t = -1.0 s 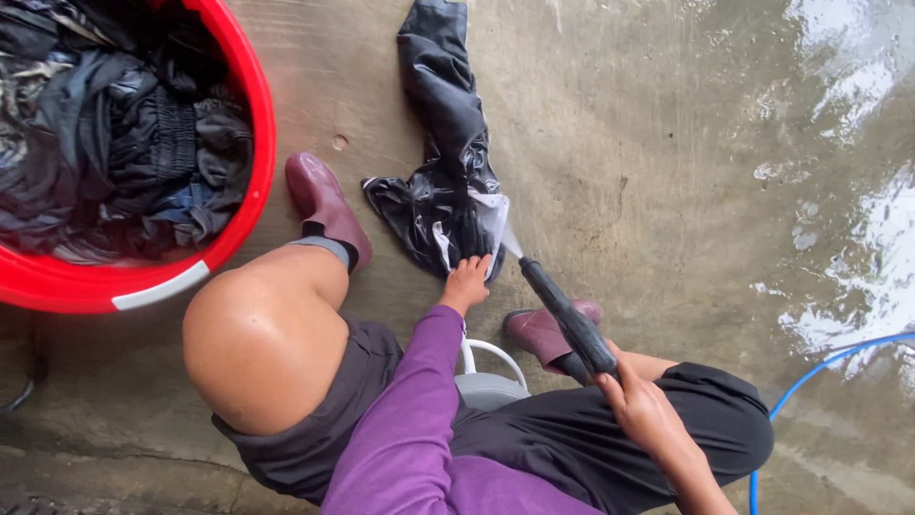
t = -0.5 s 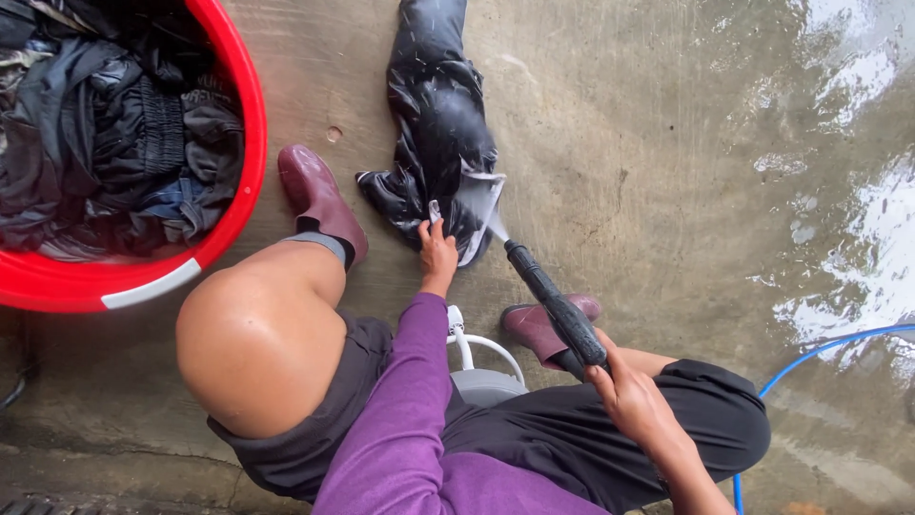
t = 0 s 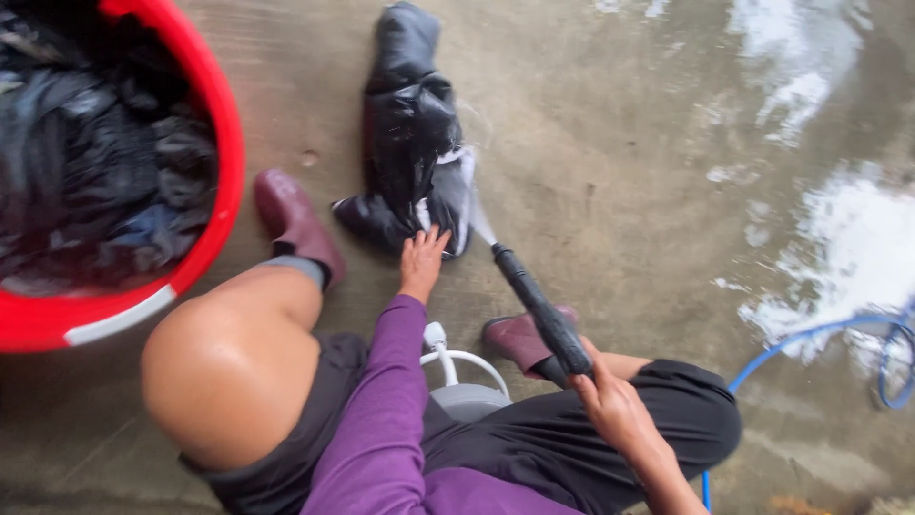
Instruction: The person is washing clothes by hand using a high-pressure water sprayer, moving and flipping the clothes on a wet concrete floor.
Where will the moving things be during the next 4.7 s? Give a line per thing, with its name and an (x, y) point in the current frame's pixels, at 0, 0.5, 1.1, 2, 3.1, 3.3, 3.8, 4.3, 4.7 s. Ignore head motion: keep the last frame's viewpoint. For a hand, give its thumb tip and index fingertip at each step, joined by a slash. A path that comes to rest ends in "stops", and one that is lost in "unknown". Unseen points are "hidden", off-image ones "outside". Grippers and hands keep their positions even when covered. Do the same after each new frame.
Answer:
black garment with white trim: (409, 143) (415, 155) (446, 157) (454, 143) (456, 176) (445, 199) (450, 188) (446, 193) (442, 183)
black pressure sprayer gun: (545, 312) (547, 325) (643, 332) (558, 346) (582, 302) (560, 317) (558, 306) (580, 270) (553, 301)
left hand: (437, 245)/(441, 235) (451, 256)/(445, 262) (470, 130)/(446, 125) (466, 280)/(462, 274) (472, 338)/(461, 329) (472, 353)/(460, 351) (448, 268)/(447, 253) (492, 322)/(482, 323) (445, 253)/(434, 240)
right hand: (578, 378)/(581, 336) (576, 381)/(575, 343) (655, 406)/(664, 362) (582, 402)/(579, 364) (599, 362)/(599, 329) (585, 360)/(583, 330) (585, 357)/(584, 323) (604, 338)/(605, 301) (584, 358)/(582, 322)

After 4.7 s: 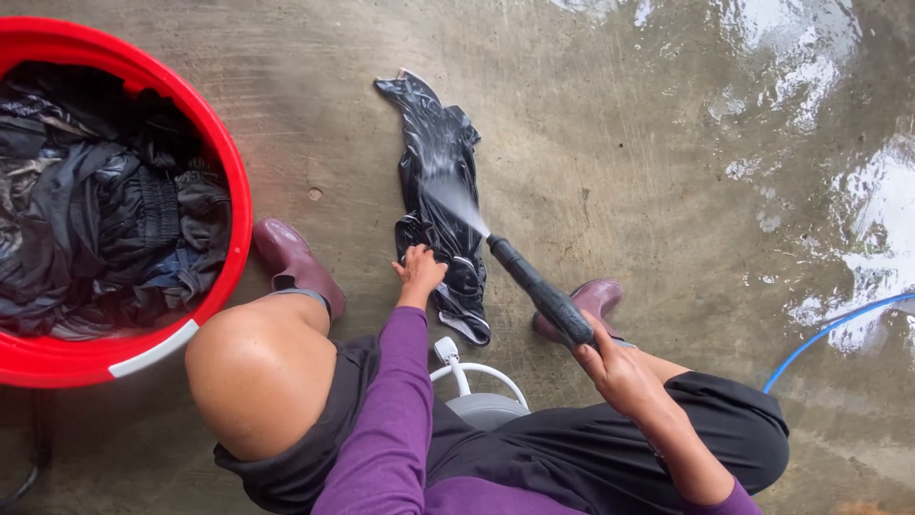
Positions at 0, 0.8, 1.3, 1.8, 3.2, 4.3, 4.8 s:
black garment with white trim: (439, 200) (438, 204) (438, 213) (437, 215) (424, 226) (411, 226) (409, 226)
black pressure sprayer gun: (543, 293) (547, 293) (559, 294) (546, 297) (559, 311) (544, 330) (547, 333)
left hand: (448, 266)/(437, 254) (453, 301)/(459, 299) (431, 283)/(432, 277) (495, 322)/(481, 305) (370, 282)/(367, 266) (457, 311)/(459, 311) (453, 304)/(456, 300)
right hand: (577, 344)/(575, 312) (582, 348)/(583, 309) (598, 343)/(594, 313) (584, 341)/(582, 311) (594, 360)/(591, 325) (581, 380)/(578, 347) (582, 381)/(579, 348)

